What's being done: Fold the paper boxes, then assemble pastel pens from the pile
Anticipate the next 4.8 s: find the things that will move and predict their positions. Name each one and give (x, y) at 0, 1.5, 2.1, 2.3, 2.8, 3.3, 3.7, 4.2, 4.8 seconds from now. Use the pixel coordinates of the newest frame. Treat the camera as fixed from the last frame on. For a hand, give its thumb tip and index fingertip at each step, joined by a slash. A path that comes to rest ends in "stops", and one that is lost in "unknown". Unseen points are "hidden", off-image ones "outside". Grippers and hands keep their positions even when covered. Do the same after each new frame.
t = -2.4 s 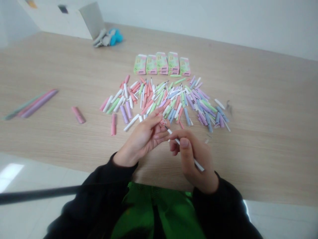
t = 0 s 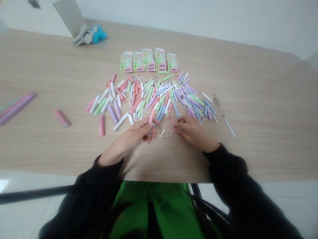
pink pen barrel: (152, 123) (160, 130) (147, 117) (148, 116) (151, 119) (152, 120) (150, 119) (152, 118) (153, 121)
left hand: (156, 124)/(159, 126) (163, 132)/(168, 135) (151, 118)/(160, 124) (152, 119)/(160, 122) (155, 123)/(161, 125) (157, 123)/(159, 127) (155, 121)/(158, 125) (155, 122)/(158, 126) (157, 122)/(161, 129)
right hand: (178, 130)/(172, 129) (167, 125)/(161, 123) (180, 113)/(175, 111) (197, 118)/(193, 116) (204, 125)/(201, 124) (192, 106)/(189, 107) (192, 104)/(191, 106) (184, 104)/(186, 106) (179, 89)/(177, 95)

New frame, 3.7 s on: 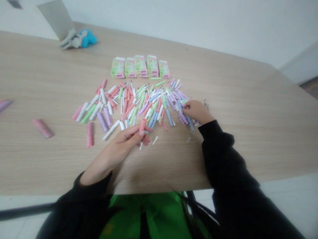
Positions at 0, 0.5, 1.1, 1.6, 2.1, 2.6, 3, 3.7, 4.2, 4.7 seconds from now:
pink pen barrel: (143, 127) (144, 127) (146, 129) (145, 132) (139, 136) (134, 138) (136, 143) hidden hidden (139, 147)
white pen refill: hidden hidden (180, 99) (155, 117) (146, 122) (142, 123) (146, 129) (157, 141) (157, 142) (152, 135)
left hand: (148, 130)/(151, 133) (147, 130)/(150, 134) (150, 131)/(154, 137) (149, 137)/(145, 141) (144, 130)/(144, 139) (139, 128)/(133, 143) (144, 132)/(136, 147) (154, 144)/(142, 157) (155, 145)/(147, 157) (149, 138)/(142, 151)
right hand: (185, 110)/(183, 112) (177, 110)/(179, 111) (169, 100)/(168, 105) (143, 126)/(153, 129) (139, 127)/(148, 129) (186, 125)/(181, 125) (192, 133)/(190, 134) (173, 132)/(173, 134) (164, 139)/(163, 143) (193, 114)/(192, 114)

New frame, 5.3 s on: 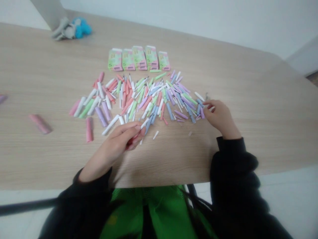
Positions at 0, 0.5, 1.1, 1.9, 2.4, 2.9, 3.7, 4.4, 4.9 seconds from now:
pink pen barrel: (134, 137) (112, 124) (89, 123) (80, 124) (78, 126) (78, 128) (84, 126) (96, 129) (99, 129)
white pen refill: (145, 123) (121, 109) (91, 107) (83, 107) (82, 106) (81, 111) (88, 110) (102, 112) (105, 115)
pink tapered pen front section: hidden hidden hidden hidden hidden hidden hidden (113, 75) (104, 93)
left hand: (142, 127)/(135, 140) (120, 113)/(116, 129) (94, 111)/(93, 128) (86, 112)/(87, 125) (84, 114)/(85, 126) (81, 115)/(85, 129) (87, 115)/(91, 128) (99, 118)/(104, 131) (101, 120)/(110, 131)
right hand: (204, 109)/(201, 105) (194, 96)/(188, 96) (166, 102)/(165, 104) (131, 100)/(126, 104) (124, 91)/(120, 93) unknown

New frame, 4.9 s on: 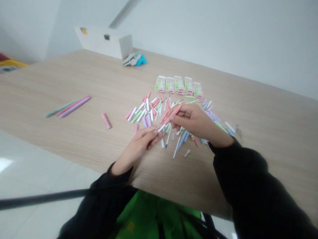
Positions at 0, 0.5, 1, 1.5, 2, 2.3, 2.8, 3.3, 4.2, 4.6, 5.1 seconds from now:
pink pen barrel: (155, 137) (169, 145) (184, 151) (185, 149) (184, 147) (188, 149) (184, 144) (185, 143) (187, 143) stops
pink tapered pen front section: (173, 114) (183, 134) (200, 143) (208, 139) (204, 136) (204, 136) (205, 134) (203, 135) (202, 137) (207, 135) (204, 136)
left hand: (160, 131)/(161, 140) (176, 148)/(174, 156) (190, 155)/(192, 159) (193, 142)/(186, 158) (195, 146)/(195, 154) (197, 148)/(194, 156) (191, 138)/(187, 151) (192, 138)/(186, 141) (191, 141)/(187, 147) (194, 146)/(195, 148) (197, 143)/(191, 152)
right hand: (168, 120)/(169, 123) (177, 138)/(177, 142) (196, 147)/(193, 148) (202, 142)/(200, 143) (198, 139)/(195, 141) (201, 139)/(197, 142) (200, 136)/(196, 136) (196, 139)/(194, 139) (196, 139)/(194, 140) (202, 136)/(199, 139) (199, 138)/(196, 141)

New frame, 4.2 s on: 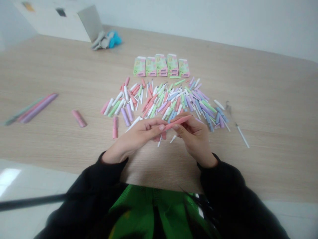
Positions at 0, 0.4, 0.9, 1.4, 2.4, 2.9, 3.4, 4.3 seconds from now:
pink pen barrel: (164, 129) (168, 129) (169, 129) (176, 141) (151, 124) outside (23, 112) (24, 110)
pink tapered pen front section: (180, 121) (186, 117) (184, 120) (186, 120) (164, 97) outside (40, 101) (37, 101)
left hand: (167, 127)/(166, 133) (173, 131)/(176, 133) (175, 129)/(171, 139) (174, 145)/(187, 123) (158, 128)/(162, 116) outside (11, 114)/(21, 112) (18, 112)/(26, 110)
right hand: (172, 124)/(171, 125) (178, 119)/(176, 123) (174, 123)/(173, 126) (189, 109)/(183, 112) (188, 116)/(181, 108) (174, 128)/(174, 130) (177, 132)/(177, 130) (179, 132)/(180, 128)

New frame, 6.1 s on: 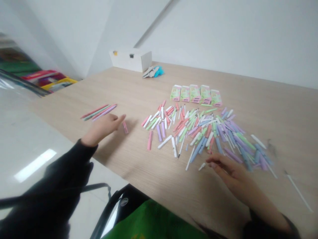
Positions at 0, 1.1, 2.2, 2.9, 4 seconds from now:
short pink pen tube: (125, 126) hidden (120, 144) (124, 137) (135, 133)
right hand: (211, 163)/(206, 162) (219, 172)/(213, 170) (209, 167)/(201, 166) (249, 186)/(242, 183) (217, 153)/(216, 156)

